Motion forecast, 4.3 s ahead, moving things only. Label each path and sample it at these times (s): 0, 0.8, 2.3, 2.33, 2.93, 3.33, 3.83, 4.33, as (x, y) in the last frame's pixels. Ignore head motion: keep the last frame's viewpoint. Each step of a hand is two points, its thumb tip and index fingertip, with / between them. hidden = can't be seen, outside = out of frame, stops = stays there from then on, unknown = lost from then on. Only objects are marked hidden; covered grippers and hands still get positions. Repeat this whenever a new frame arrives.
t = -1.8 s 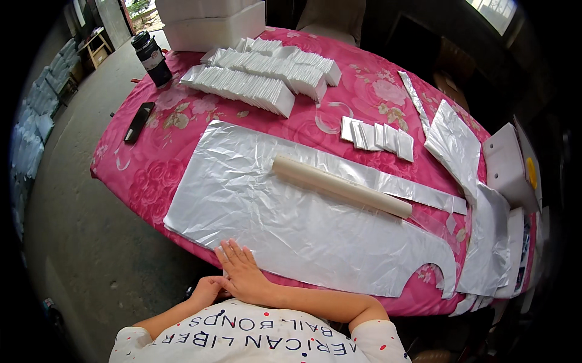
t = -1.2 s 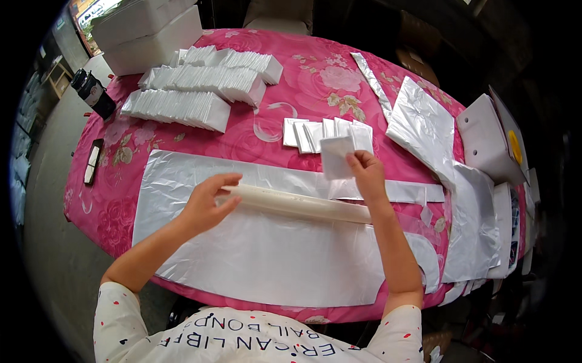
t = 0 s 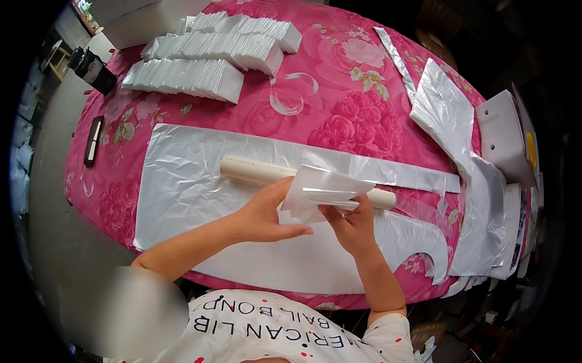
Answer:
cream plastic tube: (296, 180) (296, 180) (296, 180) (296, 180) (296, 180) (296, 180) (296, 180) (327, 189)
bunch of folded white plastic packets: (323, 194) (298, 246) (242, 80) (235, 82) (237, 79) (240, 80) stops
left hand: (309, 227)/(317, 186) (304, 267)/(284, 205) (248, 92)/(228, 67) (242, 98)/(220, 72) (249, 110)/(222, 98) (195, 90)/(195, 100) (190, 111)/(191, 107) (242, 235)/(229, 196)
right hand: (319, 208)/(327, 181) (283, 257)/(320, 208) (242, 111)/(265, 81) (240, 110)/(263, 81) (248, 106)/(267, 78) (241, 107)/(266, 78) (256, 119)/(277, 90) (347, 215)/(361, 189)

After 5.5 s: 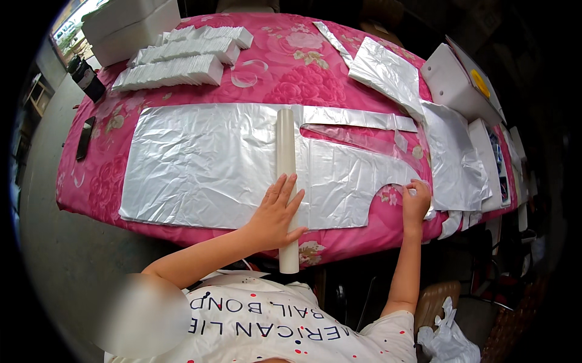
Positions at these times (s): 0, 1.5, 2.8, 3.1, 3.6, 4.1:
cream plastic tube: (287, 186) (296, 183) (292, 184) (292, 184) (292, 184) (272, 180)
thin white plastic apron: (264, 168) (252, 165) (251, 139) (238, 160) (251, 167) (223, 165)
left hand: (303, 227)/(302, 191) (283, 193)/(283, 164) (268, 177)/(264, 158) (212, 153)/(204, 140) (186, 172)/(184, 153) (138, 182)/(131, 162)
right hand: (405, 187)/(409, 187) (290, 255)/(301, 254) (217, 137)/(229, 108) (209, 169)/(208, 141) (442, 133)/(433, 140) (271, 227)/(261, 190)

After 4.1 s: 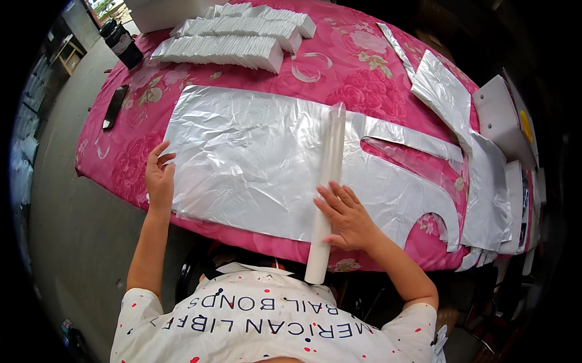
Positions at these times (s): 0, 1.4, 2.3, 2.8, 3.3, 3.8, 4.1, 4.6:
cream plastic tube: (327, 192) (223, 133) (264, 214) (260, 215) (253, 256) (302, 184) (302, 184) (388, 144)
thin white plastic apron: (273, 163) (223, 109) (279, 196) (277, 196) (338, 170) (316, 161) (309, 162) (312, 184)
left hand: (172, 165)/(167, 143) (222, 238)/(232, 209) (237, 254)/(250, 254) (222, 262)/(243, 262) (198, 276)/(211, 262) (284, 246)/(304, 214) (295, 261)/(309, 220) (289, 265)/(313, 228)
right hand: (316, 241)/(312, 199) (198, 124)/(214, 105) (333, 127)/(331, 124) (328, 140)/(328, 145) (386, 121)/(384, 125) (342, 119)/(343, 122) (337, 140)/(338, 132) (391, 173)/(397, 151)

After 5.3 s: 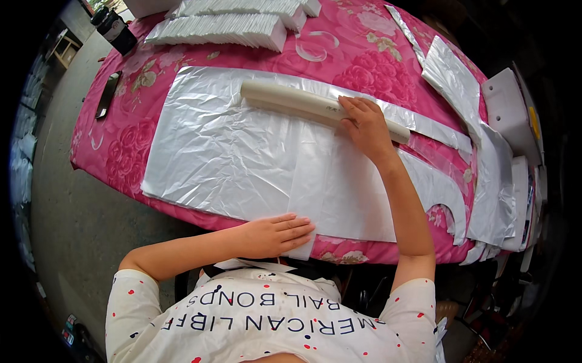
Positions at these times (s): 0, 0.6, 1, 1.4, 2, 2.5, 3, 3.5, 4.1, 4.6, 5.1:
cream plastic tube: (326, 109) (326, 109) (326, 109) (326, 109) (326, 109) (326, 109) (326, 109) (326, 109) (326, 109) (325, 113) (331, 177)
thin white plastic apron: (311, 177) (301, 228) (317, 151) (318, 153) (310, 199) (315, 153) (323, 162) (307, 151) (285, 135) (350, 74) (350, 74)
left hand: (285, 252)/(309, 237) (290, 232)/(308, 196) (305, 191)/(300, 150) (307, 202)/(311, 166) (291, 204)/(310, 180) (303, 153)/(291, 122) (328, 190)/(319, 139) (252, 241)/(259, 245) (239, 232)/(240, 217) (258, 228)/(263, 211) (335, 229)/(344, 189)
right hand: (345, 125)/(340, 104) (321, 210)/(311, 196) (322, 172)/(323, 182) (323, 177)/(330, 154) (326, 189)/(316, 181) (328, 158)/(330, 171) (327, 170)/(336, 169) (265, 183)/(274, 149) (299, 129)/(301, 125) (356, 122)/(364, 102) (363, 212)/(373, 187)

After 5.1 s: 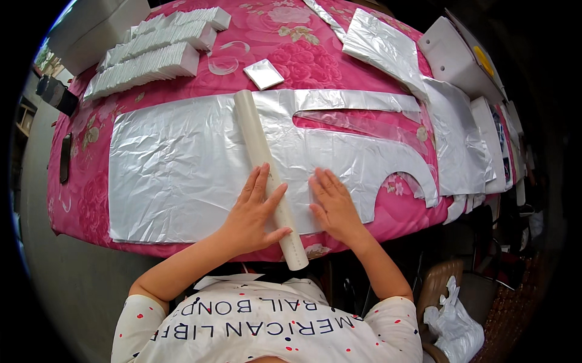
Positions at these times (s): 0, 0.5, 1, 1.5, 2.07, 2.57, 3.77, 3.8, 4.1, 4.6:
cream plastic tube: (269, 180) (287, 180) (288, 182) (290, 182) (283, 184) stops
thin white plastic apron: (241, 168) (252, 164) (250, 171) (243, 169) (242, 163) (242, 160) (229, 151) (229, 148) (228, 153) (230, 154)
left hand: (286, 229)/(283, 188) (301, 231)/(305, 196) (240, 194)/(243, 191) (184, 184)/(189, 161) (274, 200)/(272, 168) (275, 200)/(273, 169) (268, 151)/(256, 118) (273, 148)/(261, 117) (272, 149)/(265, 122) (257, 109)/(268, 109)
right hand: (314, 205)/(317, 177) (418, 174)/(420, 173) (273, 248)/(275, 233) (288, 257)/(304, 252) (282, 165)/(297, 186) (394, 76)/(390, 67) (275, 94)/(291, 77) (279, 94)/(292, 81) (337, 89)/(337, 86) (321, 170)/(325, 141)

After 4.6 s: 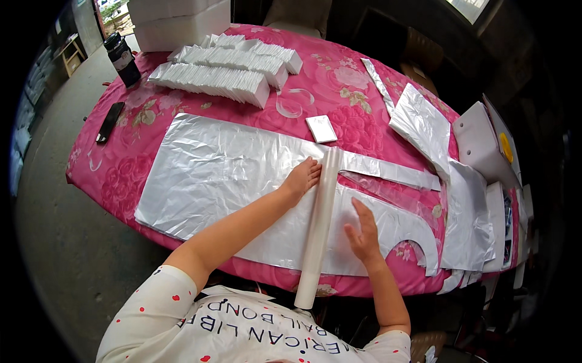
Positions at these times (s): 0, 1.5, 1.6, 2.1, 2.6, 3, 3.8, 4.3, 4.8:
cream plastic tube: (320, 229) (163, 181) (170, 184) (258, 196) (240, 249) (236, 252) (262, 233) (280, 224) (280, 224)
thin white plastic apron: (268, 186) (182, 154) (194, 155) (271, 181) (256, 233) (248, 240) (295, 210) (300, 203) (292, 201)
left hand: (310, 156)/(317, 159) (168, 252)/(186, 232) (174, 250)/(207, 235) (231, 236)/(242, 232) (212, 288)/(219, 280) (211, 295)/(219, 281) (231, 242)/(243, 223) (269, 287)/(287, 250) (267, 291)/(286, 254)
right hand: (349, 223)/(359, 200) (169, 164)/(183, 144) (183, 157)/(192, 139) (236, 200)/(251, 183) (317, 169)/(314, 169) (293, 198)/(296, 204) (332, 166)/(334, 171) (293, 308)/(276, 294) outside

